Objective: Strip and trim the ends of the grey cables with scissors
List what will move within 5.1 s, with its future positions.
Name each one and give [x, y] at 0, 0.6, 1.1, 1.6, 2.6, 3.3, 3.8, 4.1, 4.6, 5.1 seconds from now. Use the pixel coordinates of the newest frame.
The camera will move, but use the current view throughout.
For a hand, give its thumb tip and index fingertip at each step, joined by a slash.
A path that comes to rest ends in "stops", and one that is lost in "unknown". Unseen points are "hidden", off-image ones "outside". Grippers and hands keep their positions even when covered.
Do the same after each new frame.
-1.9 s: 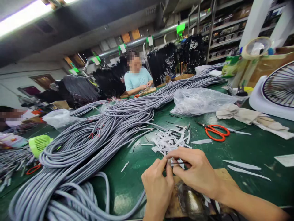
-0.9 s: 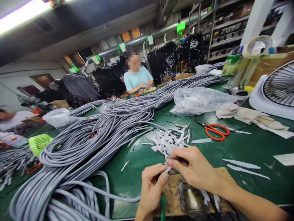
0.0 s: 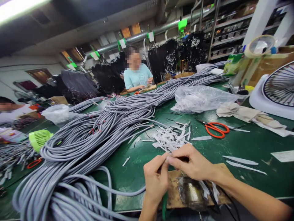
left hand: [167, 160]/[173, 162] [167, 160]/[171, 155] [168, 160]/[175, 168] [168, 163]/[170, 180] [165, 161]/[165, 178] [165, 161]/[168, 176] [167, 165]/[174, 164] [169, 163]/[174, 162] [157, 158]/[160, 150] [161, 161]/[163, 152]
right hand: [167, 160]/[184, 168] [166, 154]/[178, 170] [167, 152]/[180, 168] [167, 156]/[183, 168] [166, 162]/[175, 168] [170, 160]/[172, 166] [169, 153]/[172, 162] [170, 159]/[182, 167] [166, 154]/[170, 167] [165, 159]/[175, 172]

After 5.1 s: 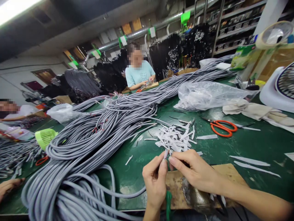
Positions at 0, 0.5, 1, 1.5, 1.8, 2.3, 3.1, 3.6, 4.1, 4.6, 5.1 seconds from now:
left hand: [165, 161]/[167, 152] [167, 161]/[170, 154] [167, 163]/[170, 155] [172, 164]/[178, 173] [171, 164]/[170, 185] [174, 166]/[178, 172] [176, 170]/[180, 178] [168, 164]/[175, 169] [171, 164]/[172, 157] [174, 162]/[179, 159] [170, 162]/[174, 160]
right hand: [169, 159]/[180, 173] [170, 160]/[181, 173] [170, 160]/[182, 173] [174, 154]/[180, 166] [171, 160]/[175, 167] [174, 159]/[181, 166] [172, 163]/[187, 172] [169, 158]/[168, 161] [175, 159]/[177, 166] [177, 162]/[173, 164] [176, 158]/[171, 161]

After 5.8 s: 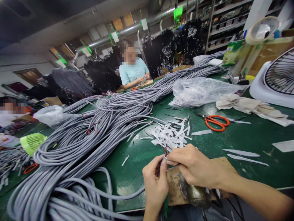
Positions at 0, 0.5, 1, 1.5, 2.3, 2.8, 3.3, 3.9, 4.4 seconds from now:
grey cable: [134, 195] [131, 201] [132, 203] [127, 201] [132, 203] [128, 206] [128, 205] [136, 203] [131, 204]
left hand: [166, 161]/[170, 159] [162, 163]/[166, 154] [162, 158]/[165, 158] [156, 155]/[157, 150] [162, 160]/[160, 155] [161, 158]/[163, 151] [160, 159]/[162, 151] [157, 159]/[157, 153] [157, 160]/[157, 153]
right hand: [180, 162]/[172, 168] [169, 163]/[170, 174] [167, 165]/[169, 175] [170, 145]/[169, 145] [172, 159]/[174, 161] [179, 140]/[180, 143] [189, 135]/[190, 139] [180, 157]/[179, 157] [186, 138]/[184, 140]

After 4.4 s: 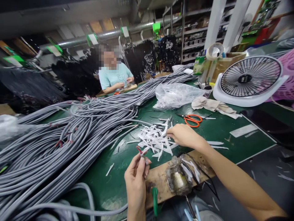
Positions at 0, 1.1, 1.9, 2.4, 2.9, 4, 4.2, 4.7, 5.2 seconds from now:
orange-handled scissors: [191, 120] [196, 117] [158, 145] [157, 149] [161, 144] [160, 146] [161, 146] [161, 155] [161, 156]
grey cable: [118, 211] [127, 205] [106, 218] [111, 212] [115, 213] [121, 202] [123, 201] [114, 205] [114, 205]
left hand: [144, 160]/[144, 153] [146, 159]/[144, 152] [139, 157]/[144, 156] [141, 157]/[146, 156] [152, 157]/[153, 156] [148, 161]/[145, 154] [152, 163]/[152, 155] [142, 166]/[144, 172] [144, 165]/[142, 164]
right hand: [169, 136]/[168, 138] [172, 128]/[173, 126] [155, 145]/[155, 141] [160, 145]/[157, 147] [151, 150]/[157, 147] [157, 152]/[159, 150] [158, 151]/[159, 150] [153, 161]/[158, 151] [160, 155]/[166, 157]

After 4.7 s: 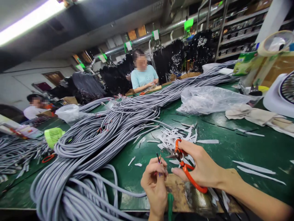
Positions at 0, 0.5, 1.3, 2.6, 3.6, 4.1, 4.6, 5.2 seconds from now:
orange-handled scissors: [183, 163] [182, 164] [183, 165] [187, 170] [183, 166] [189, 154] [196, 148] [200, 137]
grey cable: [136, 195] [136, 194] [133, 197] [131, 199] [132, 200] [133, 200] outside outside
left hand: [162, 168]/[164, 174] [164, 167]/[162, 166] [164, 169]/[166, 169] [162, 169]/[164, 169] [163, 169]/[167, 168] [162, 168]/[166, 164] outside [114, 150]/[112, 151]
right hand: [174, 167]/[180, 158] [181, 162]/[188, 167] [186, 163]/[184, 163] [175, 176]/[190, 171] [188, 165]/[188, 171] [179, 149]/[193, 158] [187, 143]/[200, 153] [203, 135]/[207, 139]

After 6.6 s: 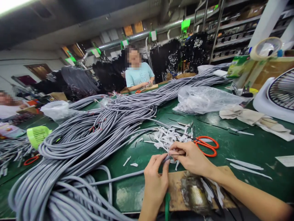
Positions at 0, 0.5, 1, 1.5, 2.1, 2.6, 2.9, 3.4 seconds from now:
grey cable: [131, 175] [126, 179] [125, 179] [128, 176] [120, 183] [124, 178] [126, 176] [129, 177]
left hand: [167, 162]/[170, 156] [161, 164]/[165, 159] [160, 161]/[161, 152] [164, 161]/[166, 154] [162, 155]/[164, 151] [162, 154]/[163, 150] [165, 155]/[166, 151] [160, 153]/[163, 153]
right hand: [169, 154]/[170, 157] [156, 150]/[164, 153] [167, 155]/[168, 161] [168, 157]/[171, 166] [174, 148]/[174, 153] [171, 150]/[171, 154] [171, 151]/[172, 157] [173, 155]/[173, 161]

